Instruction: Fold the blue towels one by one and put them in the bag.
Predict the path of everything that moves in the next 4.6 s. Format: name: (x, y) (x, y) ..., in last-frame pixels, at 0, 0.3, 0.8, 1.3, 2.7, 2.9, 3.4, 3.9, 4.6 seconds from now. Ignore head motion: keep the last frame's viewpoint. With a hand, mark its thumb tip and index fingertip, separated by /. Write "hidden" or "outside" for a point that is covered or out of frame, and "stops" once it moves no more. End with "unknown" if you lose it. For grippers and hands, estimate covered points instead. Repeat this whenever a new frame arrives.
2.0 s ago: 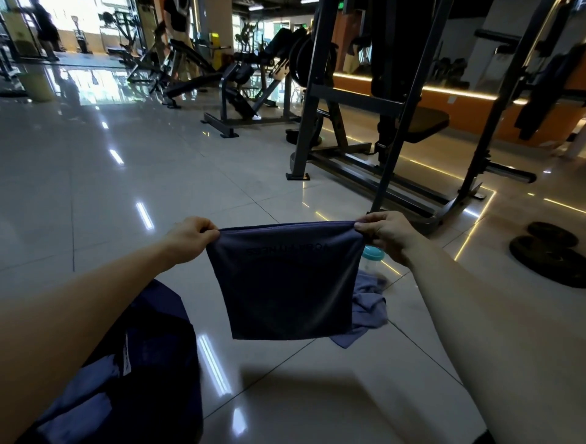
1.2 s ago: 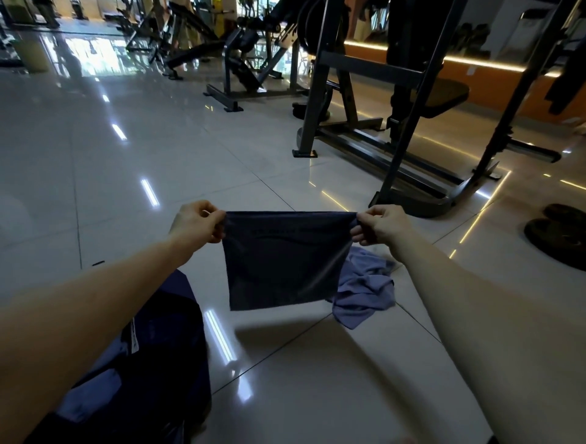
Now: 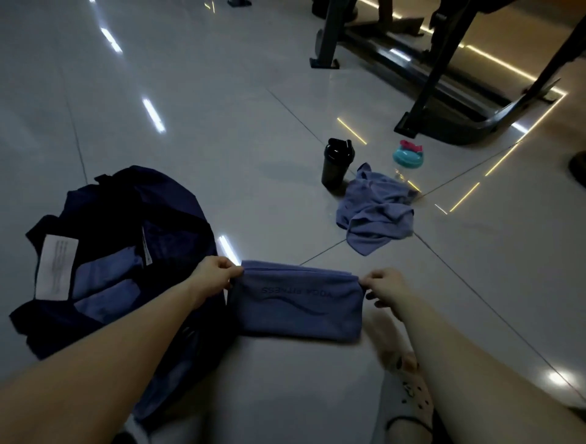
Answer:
blue towel with Yoga Fitness print: (297, 302) (299, 298) (298, 297) (296, 295) (286, 287) (289, 273) (284, 205) (290, 313) (289, 302)
left hand: (240, 271)/(236, 278) (243, 272)/(242, 267) (241, 263)/(240, 267) (276, 284)/(271, 263) (255, 279)/(244, 279) (257, 255)/(245, 259) (259, 214)/(246, 213) (269, 344)/(265, 336) (259, 293)/(258, 298)
right hand: (361, 284)/(365, 287) (358, 280)/(357, 283) (358, 279)/(353, 278) (327, 276)/(329, 264) (281, 256)/(286, 253) (281, 241)/(290, 242) (313, 216)/(302, 201) (325, 344)/(321, 335) (310, 289)/(309, 289)

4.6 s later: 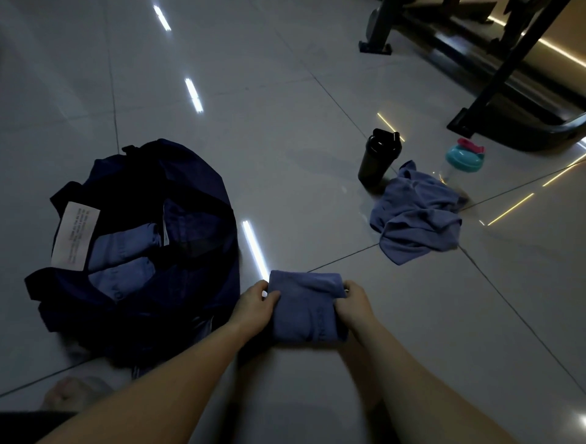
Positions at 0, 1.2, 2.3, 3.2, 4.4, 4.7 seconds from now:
blue towel with Yoga Fitness print: (308, 307) (312, 311) (312, 255) (304, 315) (307, 308) (297, 305)
left hand: (276, 292)/(274, 296) (304, 312)/(297, 277) (285, 257)/(285, 242) (263, 299)/(260, 317) (277, 323)/(283, 298) (284, 309)/(293, 276)
right hand: (333, 296)/(332, 295) (324, 319)/(331, 293) (337, 265)/(343, 253) (329, 306)/(342, 312) (330, 294)/(343, 304) (306, 320)/(306, 299)

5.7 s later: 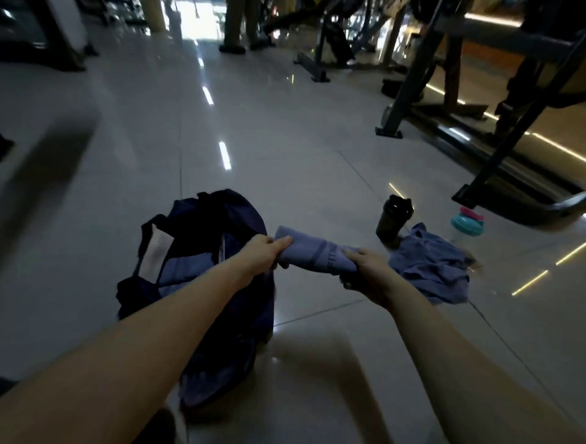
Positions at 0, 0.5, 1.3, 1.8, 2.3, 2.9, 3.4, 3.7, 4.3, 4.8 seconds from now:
blue towel with Yoga Fitness print: (316, 254) (228, 168) (181, 207) (169, 227) (159, 234) (174, 232) (179, 231) (178, 236) (183, 231) (187, 233)
left hand: (288, 237)/(284, 257) (210, 176)/(202, 180) (183, 221)/(178, 218) (145, 232)/(144, 224) (137, 229)/(140, 226) (135, 231)/(139, 222) (138, 234)/(128, 228) (137, 233)/(127, 232) (168, 252)/(150, 248) (190, 244)/(178, 225)
right hand: (341, 251)/(336, 257) (269, 171)/(271, 180) (200, 224)/(198, 216) (189, 238)/(184, 225) (179, 240)/(176, 228) (144, 259)/(157, 239) (163, 248)/(164, 246) (164, 263)/(158, 250) (184, 259)/(186, 249) (219, 242)/(240, 237)

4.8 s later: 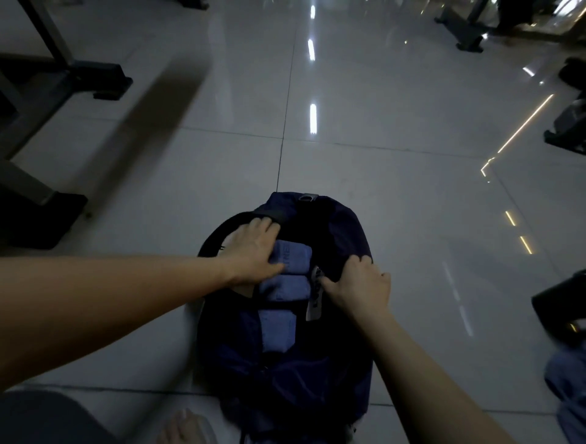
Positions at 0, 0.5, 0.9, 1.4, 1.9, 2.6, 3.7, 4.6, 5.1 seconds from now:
blue towel with Yoga Fitness print: (570, 389) (570, 389) (570, 389) (570, 389) (570, 389) (570, 389) (570, 389) outside outside
navy duffel bag: (286, 313) (288, 311) (287, 312) (283, 310) (288, 310) (295, 323) (455, 443) stops
left hand: (286, 264)/(276, 232) (276, 308)/(265, 261) (279, 284)/(270, 272) (293, 311)/(296, 252) (311, 289)/(310, 255) (305, 301)/(302, 277) outside outside unknown
right hand: (323, 273)/(349, 270) (379, 286)/(381, 288) (362, 284)/(368, 284) (373, 292)/(372, 290) (368, 290)/(369, 290) (361, 285)/(371, 294) outside outside unknown

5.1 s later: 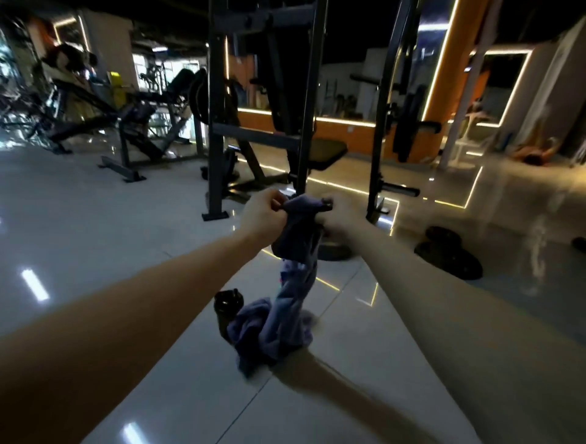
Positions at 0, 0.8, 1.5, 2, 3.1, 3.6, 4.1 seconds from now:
blue towel with Yoga Fitness print: (293, 275) (241, 274) (209, 345) (200, 363) (202, 419) outside outside
left hand: (283, 211)/(290, 208) (231, 111)/(220, 120) (107, 221)/(108, 232) outside (105, 283)/(111, 286) (103, 425)/(109, 423) outside
right hand: (319, 221)/(313, 216) (304, 131)/(307, 145) (277, 209)/(271, 208) (344, 124)/(325, 130) (271, 268)/(271, 264) (268, 395)/(261, 394) outside

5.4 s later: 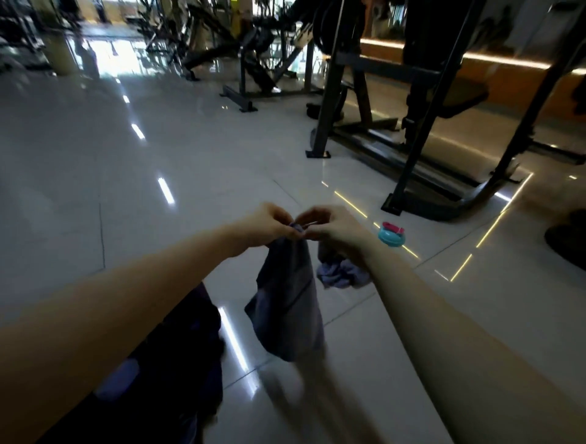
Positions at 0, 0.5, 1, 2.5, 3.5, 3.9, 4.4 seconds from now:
blue towel with Yoga Fitness print: (287, 298) (276, 264) (293, 241) (295, 223) (332, 224) (328, 229) (323, 234)
left hand: (304, 235)/(295, 237) (285, 180)/(293, 173) (280, 160)/(278, 161) (279, 183)/(289, 179) (304, 217)/(292, 215) (293, 211)/(281, 210) (277, 203)/(270, 199)
right hand: (304, 237)/(299, 225) (297, 177)/(297, 175) (307, 165)/(305, 166) (324, 139)/(326, 142) (391, 133)/(387, 136) (401, 154)/(398, 155) (400, 165)/(398, 164)

